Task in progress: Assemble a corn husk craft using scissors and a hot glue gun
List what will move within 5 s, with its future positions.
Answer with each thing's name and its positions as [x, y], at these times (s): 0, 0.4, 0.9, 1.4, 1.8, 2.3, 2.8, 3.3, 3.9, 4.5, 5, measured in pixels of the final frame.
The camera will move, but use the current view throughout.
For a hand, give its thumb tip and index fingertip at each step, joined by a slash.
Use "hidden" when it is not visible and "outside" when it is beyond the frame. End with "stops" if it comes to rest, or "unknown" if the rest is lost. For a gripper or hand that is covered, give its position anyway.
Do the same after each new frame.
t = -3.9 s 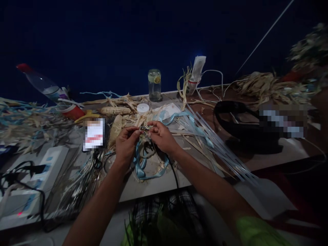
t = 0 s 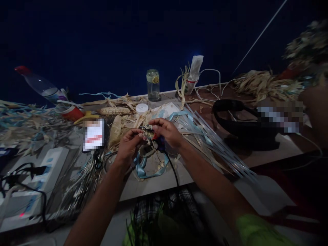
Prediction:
left hand: [144, 134]/[141, 133] [144, 135]/[142, 134] [146, 135]/[143, 135] [148, 137]/[146, 136] [151, 140]/[152, 138] [149, 139]/[149, 136] [147, 136]/[144, 133] [145, 137]/[141, 135] [149, 136]/[145, 136] [148, 138]/[146, 136] [146, 135]/[145, 134]
right hand: [154, 126]/[149, 123] [149, 142]/[141, 125] [148, 134]/[151, 135] [151, 132]/[156, 138] [150, 132]/[157, 140] [151, 130]/[160, 137] [163, 115]/[162, 129] [147, 139]/[142, 133] [147, 135]/[151, 137] [147, 131]/[153, 135] [161, 118]/[161, 131]

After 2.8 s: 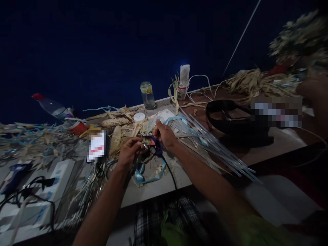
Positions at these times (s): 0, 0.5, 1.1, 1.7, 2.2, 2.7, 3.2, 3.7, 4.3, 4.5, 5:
right hand: [155, 122]/[155, 135] [141, 145]/[137, 140] [141, 141]/[145, 143] [141, 138]/[148, 141] [153, 125]/[155, 137] [142, 140]/[142, 140] [144, 137]/[146, 141] [146, 134]/[148, 138] [144, 134]/[146, 139] [143, 135]/[145, 139] [142, 137]/[145, 142]

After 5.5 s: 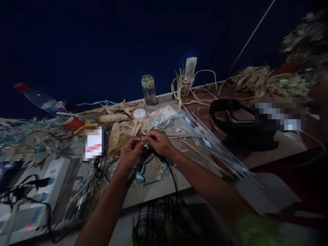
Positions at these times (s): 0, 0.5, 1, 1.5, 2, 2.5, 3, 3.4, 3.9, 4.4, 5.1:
right hand: [144, 138]/[147, 142] [145, 134]/[149, 142] [145, 135]/[148, 143] [144, 136]/[148, 144] [144, 136]/[150, 145] [143, 138]/[149, 145] [145, 142]/[142, 136] [145, 139]/[144, 140] [148, 138]/[147, 139] [146, 140]/[145, 142] [151, 133]/[148, 128]

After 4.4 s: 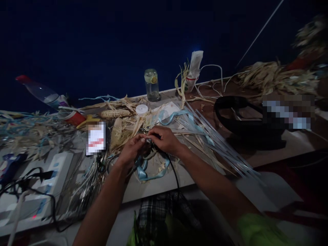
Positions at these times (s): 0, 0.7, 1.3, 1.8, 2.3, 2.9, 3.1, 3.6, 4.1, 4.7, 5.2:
woven corn husk and blue ribbon piece: [148, 139] [148, 133] [145, 135] [148, 136] [145, 135] [147, 140] [148, 140] [144, 135] [142, 135] [143, 133] [146, 134]
left hand: [147, 139]/[147, 139] [144, 137]/[143, 138] [141, 136]/[140, 137] [144, 137]/[144, 137] [144, 139]/[143, 130] [144, 141]/[146, 139] [145, 140]/[145, 140] [144, 140]/[144, 137] [136, 134]/[134, 136] [140, 135]/[139, 137] [144, 137]/[143, 138]
right hand: [149, 136]/[148, 138] [154, 129]/[151, 124] [156, 130]/[151, 126] [150, 133]/[148, 132] [149, 132]/[149, 131] [148, 139]/[146, 137] [150, 136]/[147, 135] [147, 136]/[145, 128] [147, 137]/[147, 129] [147, 134]/[146, 128] [150, 131]/[150, 132]

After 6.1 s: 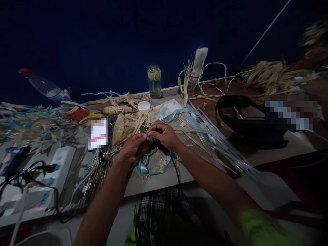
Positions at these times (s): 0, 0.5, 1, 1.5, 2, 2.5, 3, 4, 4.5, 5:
left hand: [148, 135]/[148, 140] [141, 130]/[144, 135] [148, 135]/[147, 140] [149, 134]/[145, 135] [149, 135]/[145, 135] [148, 135]/[145, 136] [148, 135]/[145, 135] [149, 135]/[146, 134] [139, 131]/[139, 128] [150, 136]/[151, 136]
right hand: [149, 133]/[148, 134] [150, 132]/[150, 133] [150, 133]/[149, 135] [151, 129]/[151, 131] [153, 127]/[157, 138] [151, 133]/[148, 133] [151, 134]/[148, 132] [150, 128]/[152, 135] [152, 127]/[155, 135] [151, 129]/[157, 136]

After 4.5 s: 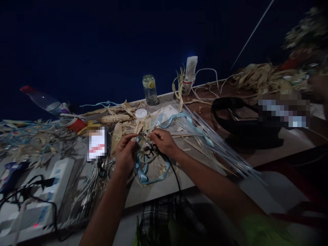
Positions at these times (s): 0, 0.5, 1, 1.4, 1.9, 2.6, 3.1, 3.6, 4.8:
left hand: [136, 139]/[136, 136] [148, 143]/[148, 143] [146, 142]/[146, 144] [140, 140]/[143, 138] [146, 142]/[145, 143] [143, 140]/[143, 139] [143, 141]/[142, 141] [132, 136]/[133, 135] [137, 137]/[136, 136]
right hand: [148, 135]/[152, 142] [147, 136]/[154, 143] [157, 124]/[160, 133] [150, 134]/[154, 140] [149, 135]/[153, 141] [144, 142]/[146, 146] [145, 144]/[150, 148] [155, 131]/[154, 133] [157, 144]/[161, 130]

